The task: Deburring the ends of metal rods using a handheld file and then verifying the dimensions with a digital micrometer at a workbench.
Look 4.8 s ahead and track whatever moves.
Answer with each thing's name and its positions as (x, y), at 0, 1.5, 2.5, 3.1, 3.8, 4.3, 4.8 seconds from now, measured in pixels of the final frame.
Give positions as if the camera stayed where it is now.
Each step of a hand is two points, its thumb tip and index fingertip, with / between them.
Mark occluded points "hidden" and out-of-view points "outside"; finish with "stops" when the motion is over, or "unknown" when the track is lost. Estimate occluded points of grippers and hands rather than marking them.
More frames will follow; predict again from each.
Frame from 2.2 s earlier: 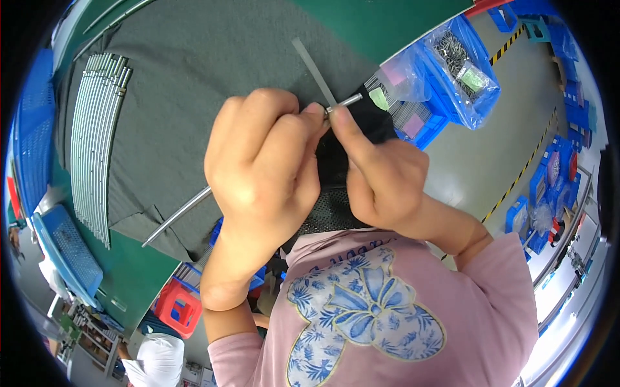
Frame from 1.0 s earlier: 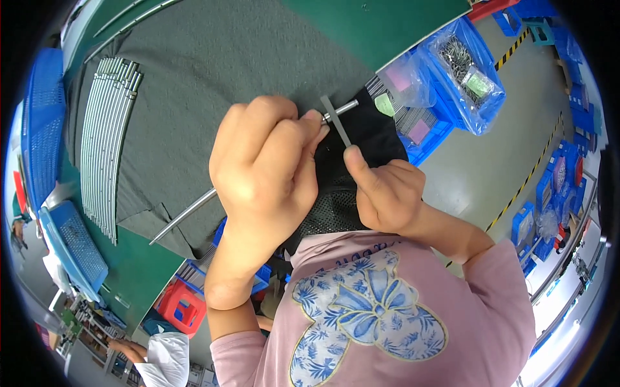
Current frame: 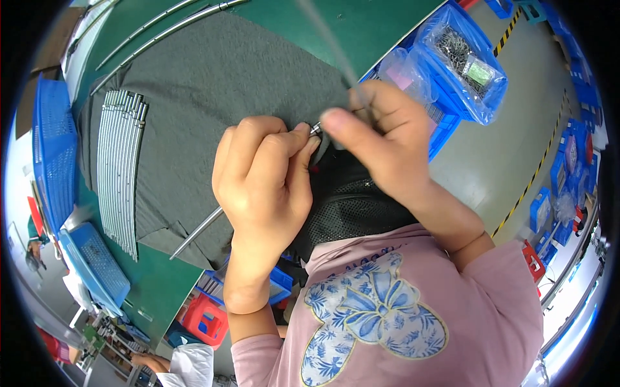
steel rod with collar: (257, 176) (224, 188) (256, 163) stops
thin flat hand file: (337, 53) (355, 60) (326, 113) (334, 113) (340, 114) (344, 119) (345, 127)
left hand: (305, 140)/(299, 140) (125, 269)/(117, 254) (308, 133)/(307, 122) (312, 133)/(312, 126) stops
right hand: (327, 119)/(341, 122) (347, 103)/(335, 128) (348, 149)/(340, 157) (346, 145)/(345, 170) (342, 152)/(343, 172) (340, 151)/(338, 159) (340, 148)/(338, 158)

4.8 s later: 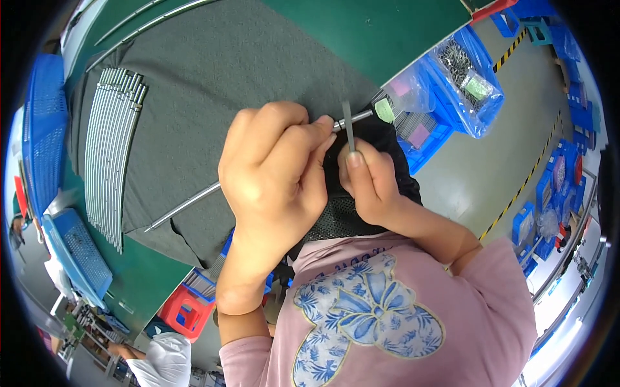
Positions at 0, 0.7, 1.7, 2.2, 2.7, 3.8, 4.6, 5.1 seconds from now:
thin flat hand file: (349, 130) (342, 109) (343, 107) (342, 115) (330, 103) (408, 73) (417, 78) (420, 79)
right hand: (343, 151)/(339, 160) (350, 150)/(350, 181) (345, 149)/(341, 172) (344, 148)/(343, 173) (341, 149)/(338, 168) (343, 99)/(367, 110) (353, 118)/(354, 104) (353, 121)/(354, 107)

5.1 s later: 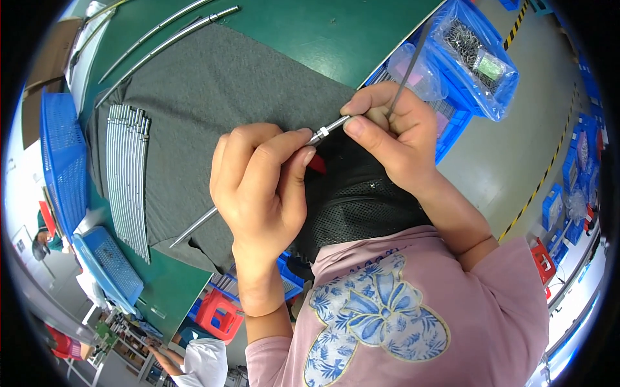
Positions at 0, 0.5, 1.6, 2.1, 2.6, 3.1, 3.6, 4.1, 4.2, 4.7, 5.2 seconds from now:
thin flat hand file: (409, 70) (404, 75) (361, 111) (332, 106) (339, 133) (332, 120) (334, 121) (329, 119) (334, 127) (338, 124) (333, 120)
left hand: (306, 148)/(300, 138) (307, 151)/(300, 140) (308, 145)/(306, 134) (310, 140)/(306, 132) stops
right hand: (346, 124)/(345, 109) (345, 126)/(345, 115) (372, 136)/(364, 147) (361, 152)/(352, 156) (353, 171)/(348, 166) (355, 164)/(346, 161) (350, 166)/(340, 158) (351, 163)/(339, 153) (353, 165)/(342, 157) (349, 161)/(341, 151) (345, 155)/(338, 143)

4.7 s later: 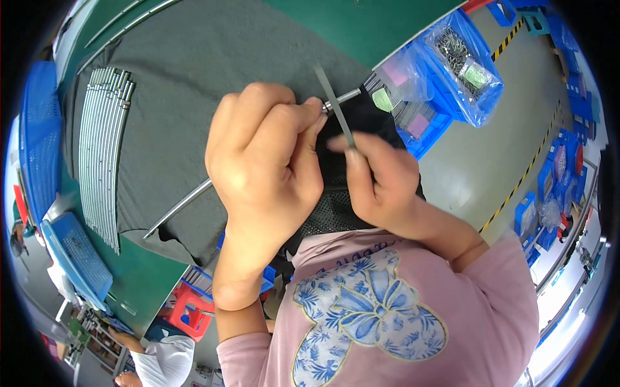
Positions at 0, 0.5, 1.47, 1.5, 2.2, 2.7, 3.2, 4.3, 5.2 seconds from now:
thin flat hand file: (336, 108) (332, 103) (343, 122) (339, 116) (399, 68) hidden hidden (343, 108) (335, 100)
right hand: (345, 147)/(337, 136) (341, 141)/(336, 126) (355, 158)/(350, 149) (356, 157)/(352, 148) (378, 111)/(375, 106) (327, 102)/(340, 101) (398, 128)/(395, 105) (381, 163)/(359, 132) (380, 163)/(350, 126)

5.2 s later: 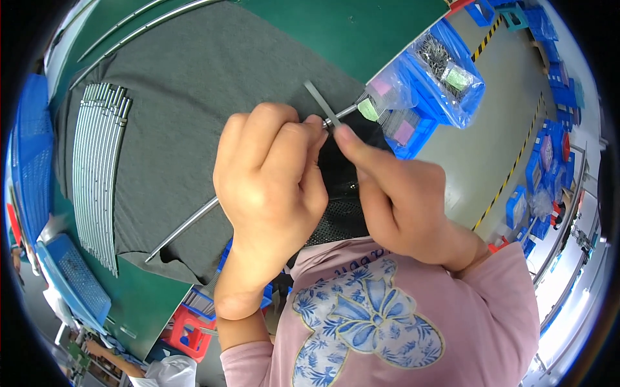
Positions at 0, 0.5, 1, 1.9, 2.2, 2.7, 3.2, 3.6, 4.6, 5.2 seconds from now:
thin flat hand file: (329, 114) (331, 125) (335, 115) (321, 106) (332, 119) (370, 96) (326, 116) (331, 113) (334, 105) (346, 116)
left hand: (310, 133)/(309, 134) (309, 136)/(309, 137) (308, 135)/(310, 125) (303, 141)/(310, 127) (303, 141)/(309, 126) (303, 138)/(305, 128) (306, 138)/(308, 128) (308, 139)/(309, 125) (303, 154)/(312, 127) (308, 149)/(314, 126)
right hand: (375, 171)/(346, 138) (370, 171)/(346, 139) (387, 169)/(359, 138) (354, 161)/(334, 128) (355, 164)/(337, 132) (382, 155)/(375, 117) (363, 162)/(341, 135) (366, 160)/(340, 135) (370, 162)/(345, 132) (372, 162)/(348, 132)

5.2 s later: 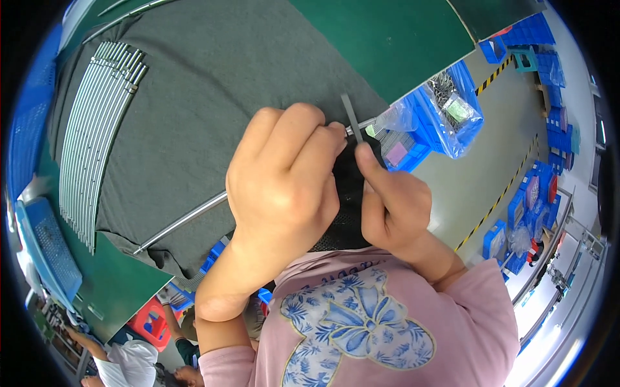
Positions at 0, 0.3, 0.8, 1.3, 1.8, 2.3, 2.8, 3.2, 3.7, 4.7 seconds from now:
steel rod with collar: (262, 176) (260, 175) (260, 173) (260, 168) (260, 167) (230, 195) (203, 195) (55, 168) (43, 231) (48, 195)
thin flat hand file: (356, 128) (347, 111) (383, 102) (414, 95) (432, 102) (333, 57) (345, 43) (347, 58) (347, 58) hidden
left hand: (318, 153)/(331, 131) (314, 152)/(327, 130) (315, 147)/(326, 132) (312, 140)/(317, 134) (320, 134)/(324, 132) (351, 157)/(345, 151) (362, 161)/(355, 108) (150, 51)/(189, 62) (42, 180)/(67, 166) (74, 140)/(140, 146)
right hand: (375, 176)/(360, 144) (371, 176)/(355, 135) (400, 179)/(405, 139) (380, 114)/(375, 116) (385, 107)/(394, 103) (371, 113)/(376, 109) (396, 130)/(406, 145) outside outside unknown

